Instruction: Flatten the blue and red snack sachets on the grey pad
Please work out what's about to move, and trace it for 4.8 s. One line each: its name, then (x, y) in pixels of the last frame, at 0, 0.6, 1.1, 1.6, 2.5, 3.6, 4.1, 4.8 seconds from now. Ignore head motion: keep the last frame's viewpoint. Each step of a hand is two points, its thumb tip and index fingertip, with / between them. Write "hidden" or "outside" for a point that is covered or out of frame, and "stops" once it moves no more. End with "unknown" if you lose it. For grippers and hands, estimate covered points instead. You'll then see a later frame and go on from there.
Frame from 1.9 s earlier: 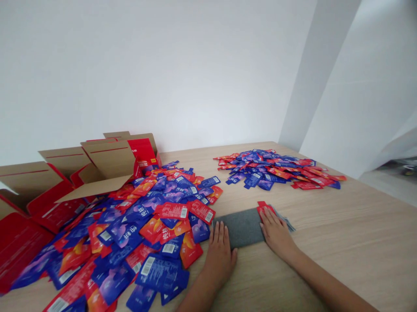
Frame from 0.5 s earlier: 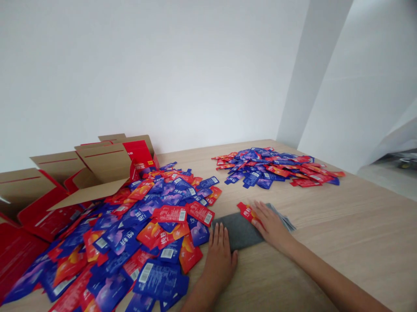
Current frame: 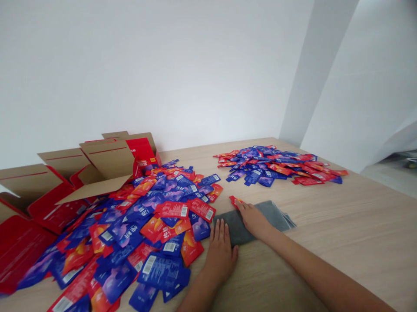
red snack sachet: (237, 204) (172, 208) stops
blue snack sachet: (235, 176) (235, 176) (233, 174) (238, 191) (242, 219) (254, 216) (238, 220) (241, 220)
right hand: (245, 213)/(234, 200) (207, 177)/(208, 174) (228, 180)/(230, 178) (243, 198)/(242, 190) (241, 215)/(233, 204) (254, 219)/(249, 208) (238, 225)/(233, 211) (243, 232)/(238, 217)

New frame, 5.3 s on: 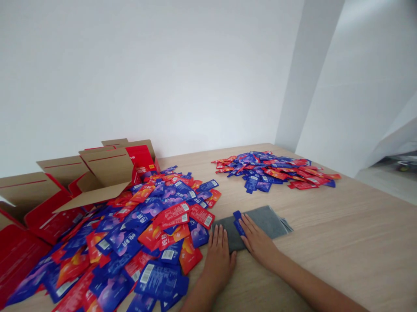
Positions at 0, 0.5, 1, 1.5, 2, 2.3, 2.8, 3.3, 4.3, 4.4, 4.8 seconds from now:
blue snack sachet: (240, 224) (238, 229) (233, 213) (223, 209) (172, 207) stops
blue snack sachet: (264, 185) (264, 185) (264, 185) (264, 185) (262, 182) (257, 188) (240, 225) (242, 224) (238, 234) (237, 234) (249, 220)
right hand: (242, 235)/(237, 221) (243, 234)/(232, 223) (235, 221)/(231, 210) (219, 206)/(216, 195) (254, 188)/(253, 183) (257, 196)/(257, 198) (247, 221)/(245, 220) (242, 230)/(237, 216) (242, 229)/(232, 217) (238, 231)/(229, 217) (247, 226)/(243, 213)

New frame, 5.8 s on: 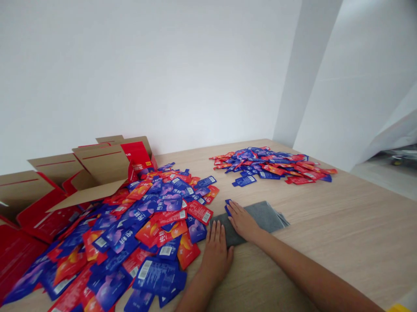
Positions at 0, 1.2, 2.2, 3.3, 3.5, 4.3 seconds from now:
blue snack sachet: (230, 209) (229, 211) (167, 218) hidden hidden hidden
blue snack sachet: (244, 181) (244, 181) (244, 181) (234, 216) (250, 208) (251, 219)
right hand: (231, 217)/(227, 207) (232, 219)/(228, 209) (215, 185)/(212, 178) (233, 233)/(228, 220) (247, 219)/(242, 207) (252, 219)/(242, 212)

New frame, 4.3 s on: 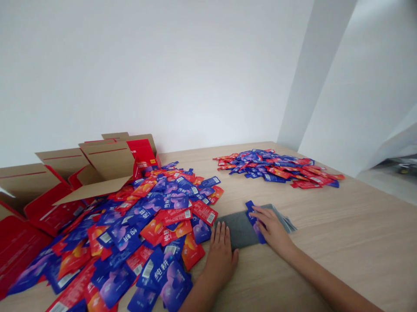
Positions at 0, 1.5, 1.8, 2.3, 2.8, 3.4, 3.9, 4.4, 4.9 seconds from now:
blue snack sachet: (256, 221) (238, 211) (238, 220) (249, 226) (232, 209) (215, 194) (165, 203) stops
blue snack sachet: hidden hidden hidden hidden hidden hidden (233, 170) (234, 166) (242, 230)
right hand: (256, 220)/(246, 214) (240, 224)/(234, 212) (237, 234)/(234, 216) (256, 214)/(248, 203) (238, 218)/(231, 209) (219, 185)/(215, 179) (235, 172)/(230, 168) (235, 161)/(235, 167) (236, 216)/(233, 205)

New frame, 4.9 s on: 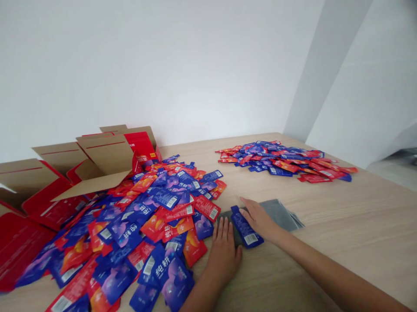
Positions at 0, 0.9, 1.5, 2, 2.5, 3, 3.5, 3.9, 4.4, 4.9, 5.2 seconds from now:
blue snack sachet: (246, 227) (259, 211) (248, 237) (262, 204) (252, 221) (240, 205) (243, 214) (258, 213) (246, 197) (208, 181) (185, 185)
right hand: (239, 212)/(236, 201) (254, 220)/(250, 208) (247, 219)/(238, 205) (262, 209)/(258, 199) (255, 217)/(247, 202) (239, 218)/(234, 206) (255, 227)/(239, 213) (262, 222)/(257, 207) (251, 205)/(245, 196) (218, 173)/(213, 166) (245, 166)/(241, 160)

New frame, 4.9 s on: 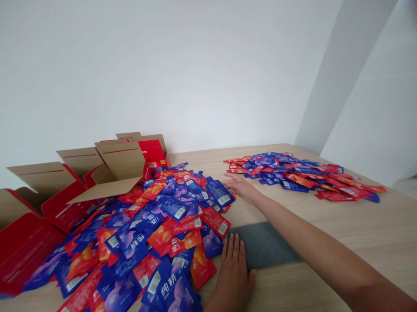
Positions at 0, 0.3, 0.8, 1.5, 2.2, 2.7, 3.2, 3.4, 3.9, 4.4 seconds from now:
blue snack sachet: (220, 193) (196, 196) stops
red snack sachet: hidden hidden hidden (254, 226) (270, 229) (271, 235) (255, 225) (272, 222) (271, 244) (256, 224)
right hand: (229, 184)/(224, 176) (257, 177)/(252, 171) (291, 184)/(290, 185) (254, 246)/(245, 230) (266, 248)/(258, 230) (279, 228)/(268, 206) (263, 248)/(250, 231) (271, 242)/(267, 224) (279, 241)/(264, 220) (256, 243)/(250, 226)

